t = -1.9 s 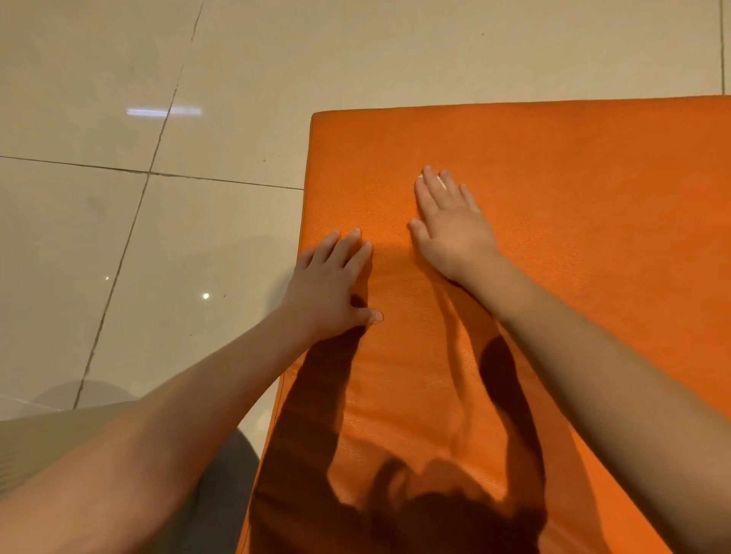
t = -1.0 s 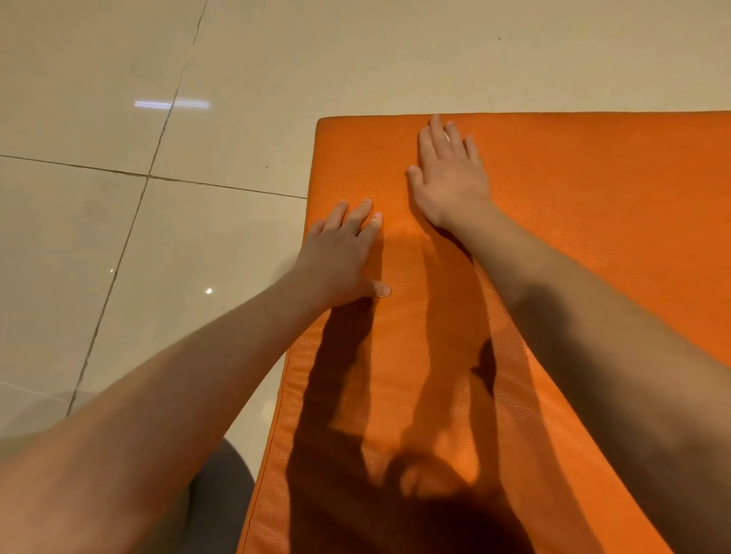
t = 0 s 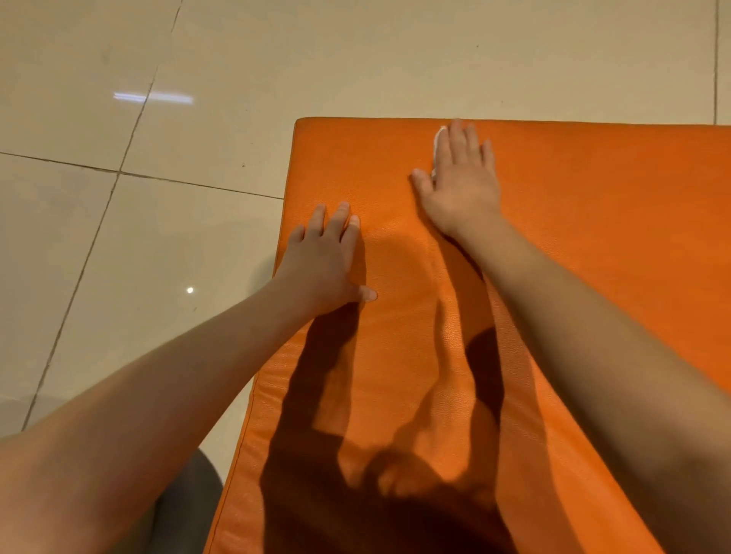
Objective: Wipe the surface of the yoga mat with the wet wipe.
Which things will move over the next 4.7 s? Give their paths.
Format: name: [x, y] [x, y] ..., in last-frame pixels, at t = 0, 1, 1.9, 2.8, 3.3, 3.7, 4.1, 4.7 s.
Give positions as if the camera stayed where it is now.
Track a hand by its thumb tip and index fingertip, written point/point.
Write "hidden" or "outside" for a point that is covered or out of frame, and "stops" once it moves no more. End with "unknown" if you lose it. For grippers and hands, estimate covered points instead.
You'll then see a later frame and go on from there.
white wet wipe: [444, 151] [440, 201] [420, 265] [478, 278] [428, 351] [429, 369] [446, 369] [468, 394]
left hand: [375, 288]/[354, 207] [376, 289]/[356, 211] [375, 289]/[354, 216] [381, 331]/[358, 268] [381, 336]/[361, 276] [381, 368]/[365, 308] [385, 397]/[366, 335] [390, 422]/[365, 359]
right hand: [417, 167]/[445, 125] [420, 224]/[434, 179] [410, 292]/[406, 252] [457, 301]/[465, 258] [421, 382]/[408, 333] [415, 402]/[408, 350] [426, 390]/[432, 344] [459, 416]/[453, 364]

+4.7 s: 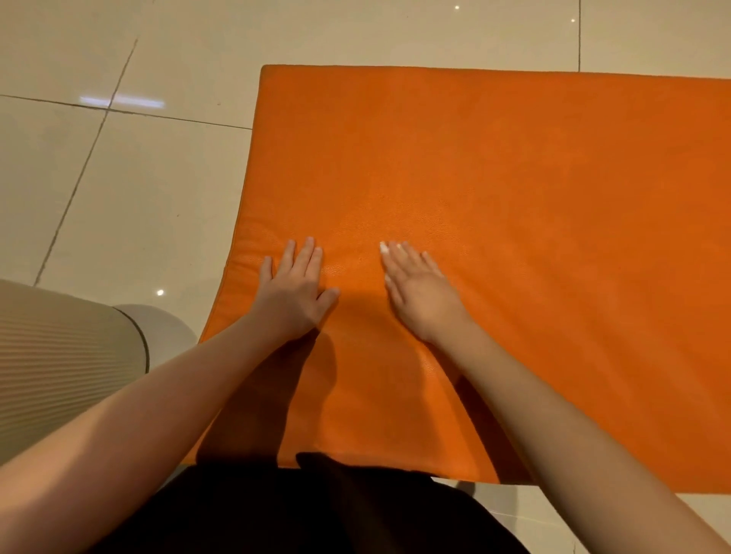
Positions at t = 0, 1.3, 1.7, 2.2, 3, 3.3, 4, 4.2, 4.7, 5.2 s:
white wet wipe: [396, 258] [397, 312] [378, 340] [365, 358] [396, 391] [427, 387] [429, 342] [424, 322] [394, 324] [406, 302]
left hand: [336, 284]/[317, 241] [340, 302]/[321, 258] [338, 307]/[321, 265] [335, 306]/[319, 263] [369, 325]/[356, 279] stops
right hand: [389, 273]/[386, 238] [396, 324]/[386, 287] [376, 355]/[363, 317] [362, 383]/[346, 346] [403, 431]/[378, 386] [428, 422]/[408, 376] [426, 356]/[419, 315] [412, 336]/[418, 296] [389, 342]/[383, 301] [405, 315]/[399, 279]

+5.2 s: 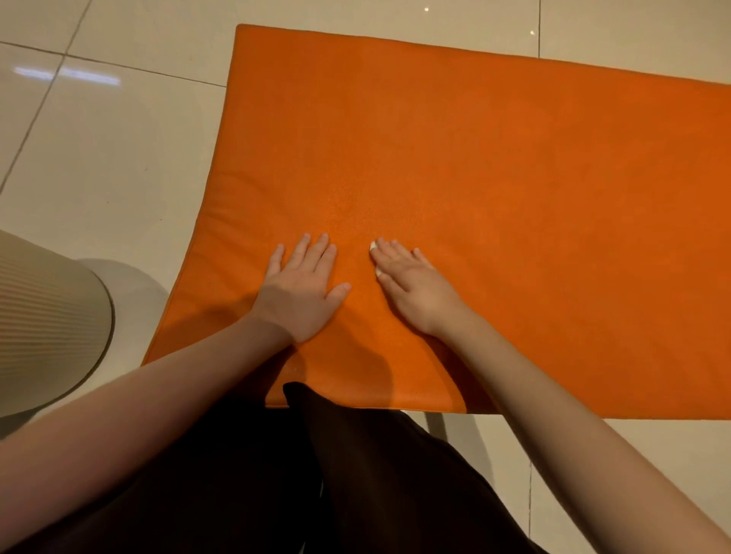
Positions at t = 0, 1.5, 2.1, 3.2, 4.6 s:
white wet wipe: [384, 256] [374, 183] [377, 164] [387, 122] [368, 59]
left hand: [346, 277]/[332, 234] [332, 228]/[326, 183] [330, 229]/[325, 184] [326, 202]/[324, 149] [330, 174]/[327, 112]
right hand: [382, 267]/[376, 235] [362, 203]/[369, 167] [373, 177]/[371, 147] [379, 133]/[382, 107] [356, 75]/[363, 48]

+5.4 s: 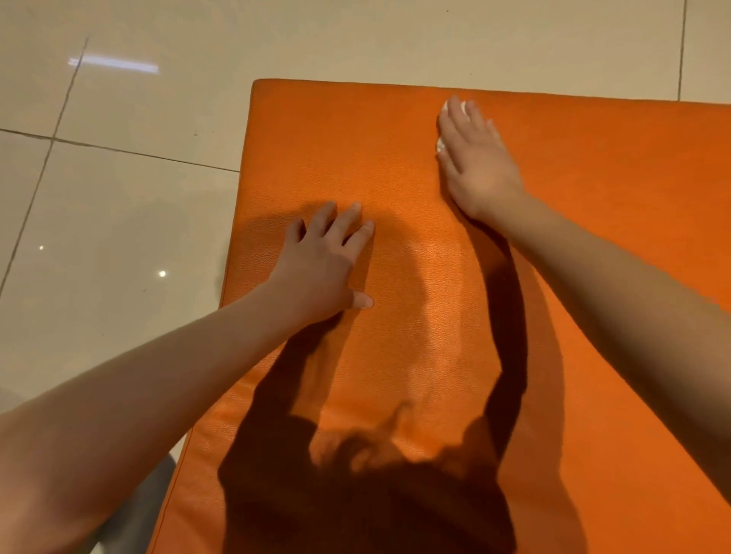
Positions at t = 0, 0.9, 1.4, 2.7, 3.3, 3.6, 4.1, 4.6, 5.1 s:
white wet wipe: [453, 123] [478, 184] [477, 221] [427, 367] [465, 387] [449, 460] [453, 505] outside outside
left hand: [372, 296]/[371, 211] [387, 316]/[375, 238] [386, 324]/[375, 251] [390, 406]/[361, 349] [382, 413]/[369, 352] [379, 419]/[368, 359] [388, 456]/[374, 390] [395, 476]/[378, 403] [395, 472]/[378, 401]
right hand: [443, 141]/[449, 102] [464, 203]/[472, 166] [456, 243]/[466, 212] [407, 402]/[416, 338] [441, 416]/[456, 359] [445, 496]/[439, 425] [440, 544]/[436, 470] outside/[445, 549] outside

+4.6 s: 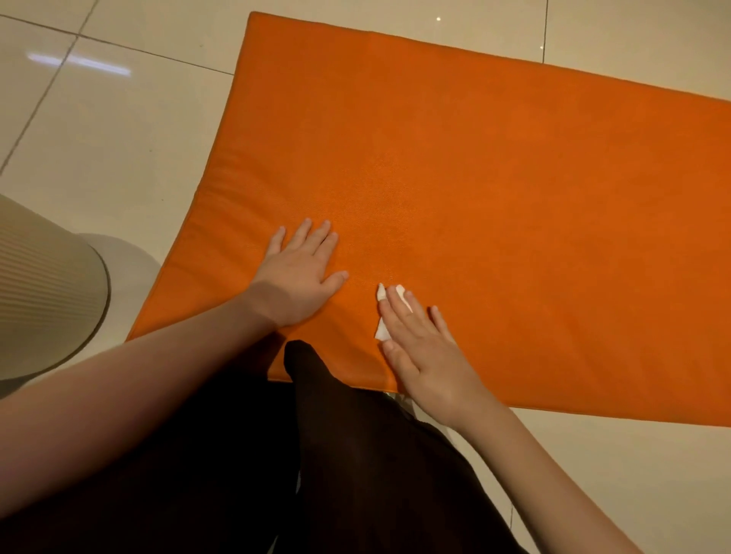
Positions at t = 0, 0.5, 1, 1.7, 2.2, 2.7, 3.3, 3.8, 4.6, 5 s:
white wet wipe: [392, 311] [411, 340] [448, 327] [442, 289] [429, 254] [415, 259] [437, 217] [409, 226] [422, 200] [442, 164]
left hand: [345, 266]/[335, 224] [346, 265]/[335, 225] [344, 265]/[334, 227] [355, 250]/[342, 218] [354, 254]/[346, 217] [364, 223]/[351, 192] [370, 231]/[350, 198] [370, 230]/[352, 198] [362, 241]/[341, 222] [371, 207]/[356, 178]
right hand: [386, 338]/[378, 290] [418, 366]/[401, 320] [447, 341]/[433, 302] [439, 301]/[430, 263] [413, 271]/[427, 234] [401, 279]/[410, 237] [422, 229]/[439, 197] [391, 243]/[407, 205] [400, 215]/[417, 181] [423, 178]/[444, 149]

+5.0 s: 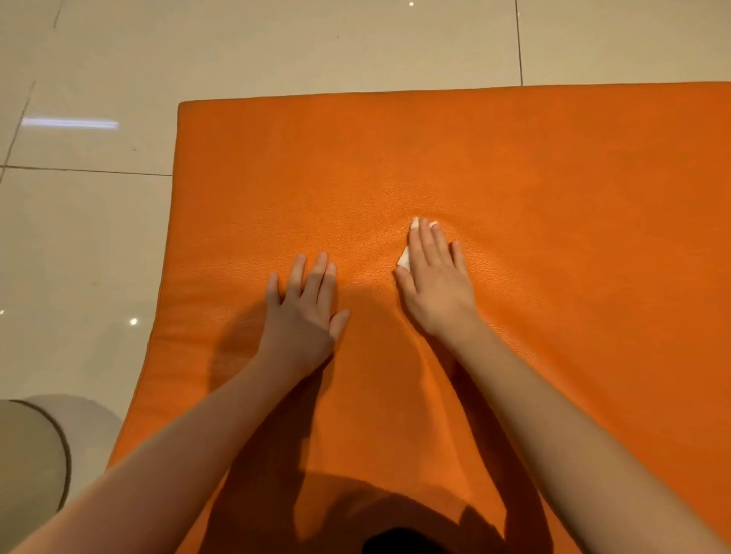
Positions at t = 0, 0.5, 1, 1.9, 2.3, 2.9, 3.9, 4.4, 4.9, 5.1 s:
white wet wipe: [417, 242] [383, 229] [394, 217] [401, 146] [418, 106] [423, 133] [433, 188] [436, 234] [464, 265] [464, 283]
left hand: [343, 308]/[324, 270] [343, 315]/[323, 284] [357, 264]/[341, 218] [368, 250]/[358, 185] [366, 250]/[362, 178] [367, 252]/[363, 179] [369, 253]/[367, 190] [387, 282]/[370, 217] [389, 311]/[378, 250] [392, 328]/[380, 271]
right hand: [397, 263]/[417, 222] [371, 250]/[379, 206] [380, 239]/[385, 198] [396, 163]/[396, 127] [408, 117]/[417, 86] [410, 153]/[417, 116] [410, 211]/[425, 172] [426, 261]/[424, 219] [460, 291]/[454, 245] [445, 307]/[451, 261]

